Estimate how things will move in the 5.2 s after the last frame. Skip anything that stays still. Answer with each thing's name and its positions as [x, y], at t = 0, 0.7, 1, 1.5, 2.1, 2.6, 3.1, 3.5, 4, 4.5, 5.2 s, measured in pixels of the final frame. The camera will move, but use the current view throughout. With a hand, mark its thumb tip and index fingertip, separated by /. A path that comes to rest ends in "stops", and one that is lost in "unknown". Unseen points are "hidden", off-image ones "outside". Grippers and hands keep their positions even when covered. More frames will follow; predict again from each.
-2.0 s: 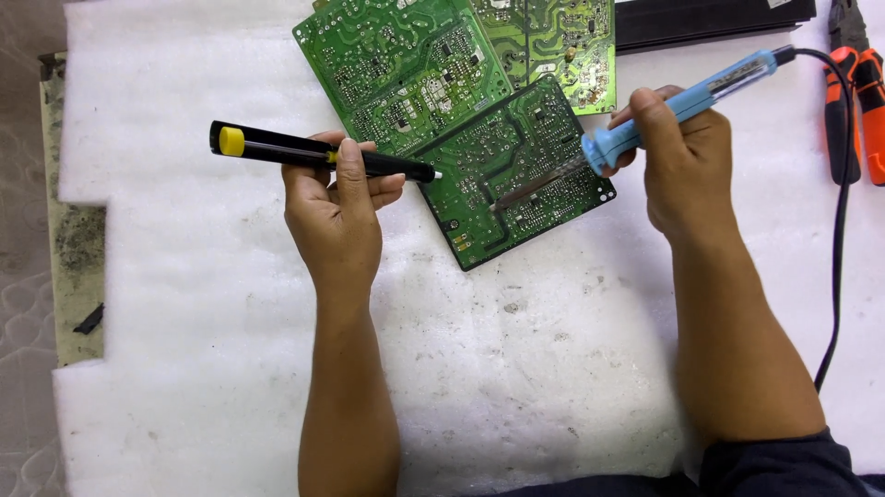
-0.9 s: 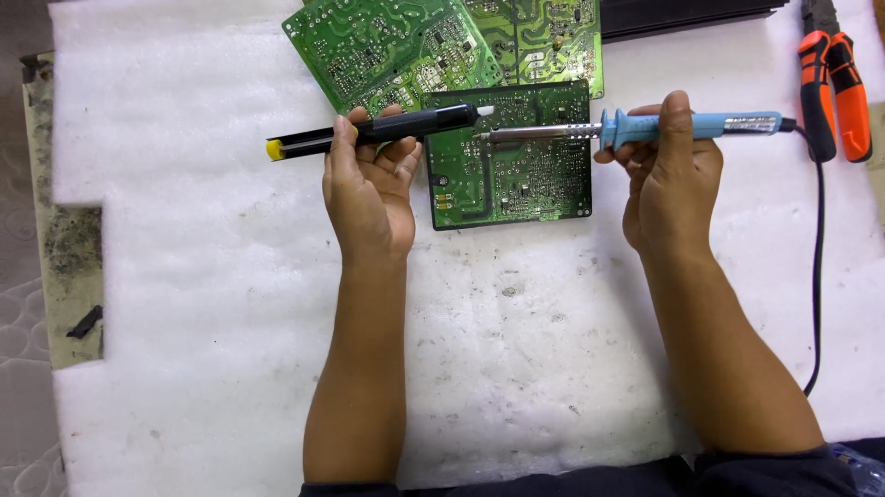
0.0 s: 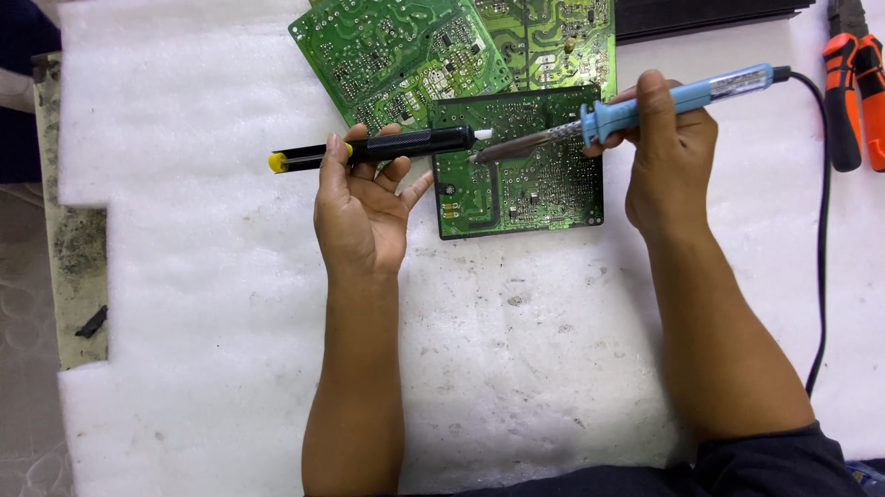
blue soldering iron: [625, 115] [647, 117] [638, 126] [652, 109] [628, 118] [665, 118] [685, 107] [649, 103] [650, 104] [646, 106] [712, 89]
right hand: [648, 75]/[613, 105] [666, 72]/[629, 108] [647, 86]/[614, 119] [678, 67]/[637, 101] [647, 75]/[613, 105] [686, 75]/[652, 109] [719, 62]/[677, 102] [693, 62]/[647, 95] [694, 64]/[649, 89] [680, 63]/[640, 95] [766, 48]/[711, 80]

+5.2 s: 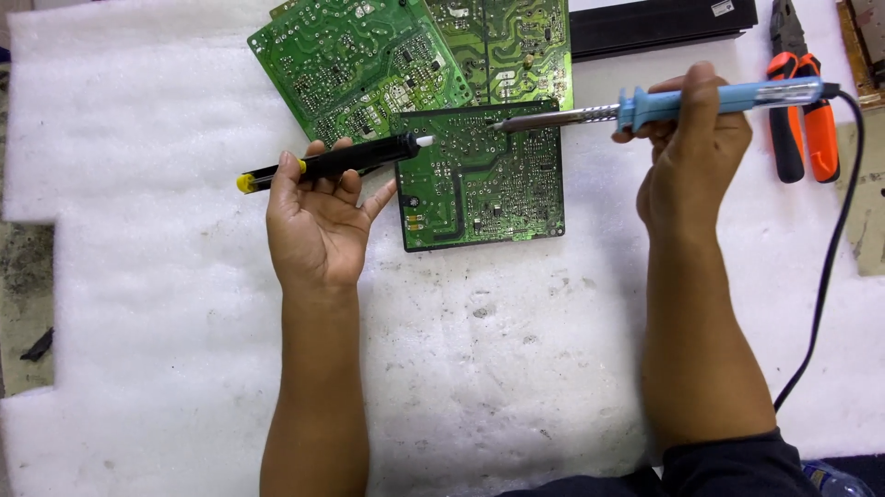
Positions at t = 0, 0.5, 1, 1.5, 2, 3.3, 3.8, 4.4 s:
blue soldering iron: [657, 108] [601, 103] [629, 101] [610, 109] [637, 103] [602, 110] [625, 108] [628, 119]
left hand: [291, 156]/[316, 154] [288, 157]/[314, 152] [289, 157]/[315, 152] [290, 158]/[315, 152] [290, 156]/[314, 152] [289, 157]/[313, 150] [353, 156]/[343, 134] [376, 167]/[362, 141]
right hand: [702, 69]/[656, 99] [637, 69]/[598, 97] [673, 65]/[630, 92] [642, 75]/[607, 100] [683, 70]/[638, 95] [640, 75]/[601, 101] [668, 75]/[625, 99] [659, 80]/[620, 110]

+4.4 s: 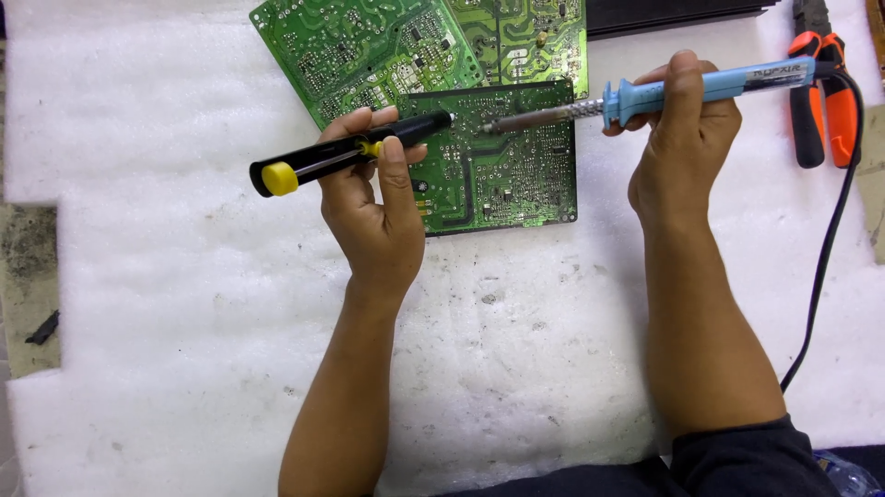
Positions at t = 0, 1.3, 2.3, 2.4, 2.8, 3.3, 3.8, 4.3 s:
black and yellow desoldering pump: [357, 149] [387, 153] [393, 159] [392, 158] [380, 156] [374, 151] [355, 143] [334, 136]
blue soldering iron: [650, 98] [664, 109] [645, 92] [645, 90] [648, 90] [653, 93] [673, 95] [625, 111]
dark green circuit board with black edges: [492, 157] [492, 157] [492, 157] [492, 157] [492, 157] [492, 157] [492, 157] [476, 166]
left hand: [389, 147]/[373, 120] [427, 153]/[410, 123] [436, 159]/[422, 129] [435, 159]/[421, 131] [423, 154]/[411, 129] [409, 149]/[401, 130] [381, 140]/[373, 126] [346, 128]/[340, 113]
right hand: [686, 56]/[642, 89] [657, 84]/[660, 91] [681, 50]/[650, 86] [679, 47]/[647, 83] [683, 49]/[651, 82] [685, 50]/[653, 85] [704, 48]/[677, 87] [646, 67]/[620, 102]

